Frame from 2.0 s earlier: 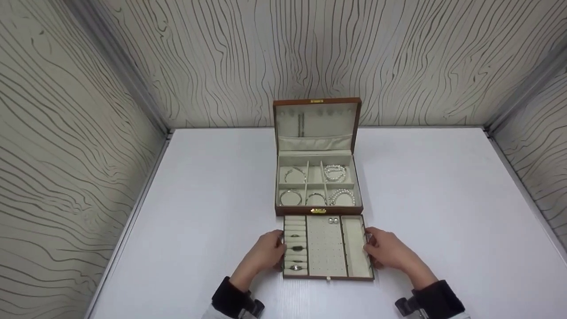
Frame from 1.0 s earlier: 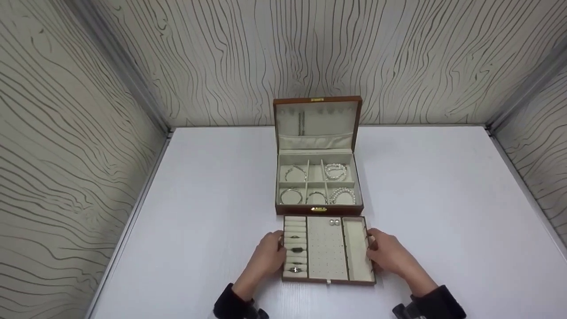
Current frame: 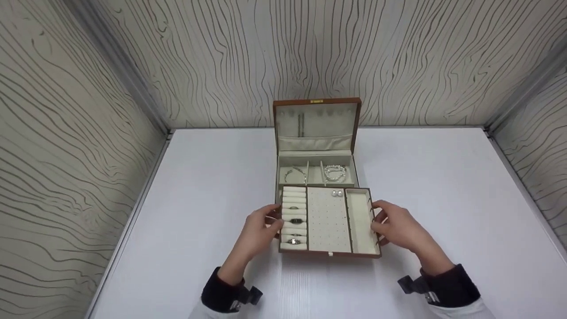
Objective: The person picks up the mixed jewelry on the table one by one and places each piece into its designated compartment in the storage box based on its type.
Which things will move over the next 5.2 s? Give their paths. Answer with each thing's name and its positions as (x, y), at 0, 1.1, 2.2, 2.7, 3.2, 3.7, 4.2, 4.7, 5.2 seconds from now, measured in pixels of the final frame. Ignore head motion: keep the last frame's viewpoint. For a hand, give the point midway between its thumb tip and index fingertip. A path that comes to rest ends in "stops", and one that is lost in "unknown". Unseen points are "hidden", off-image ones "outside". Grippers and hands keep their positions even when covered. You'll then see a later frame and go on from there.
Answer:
cream-lined jewelry tray: (328, 221) (319, 176) (318, 177) stops
left hand: (289, 221) (285, 187) (285, 190) (286, 193) (286, 194) stops
right hand: (378, 224) (366, 179) (361, 180) (359, 185) (360, 188) (356, 191) (356, 188) (360, 166) (363, 127)

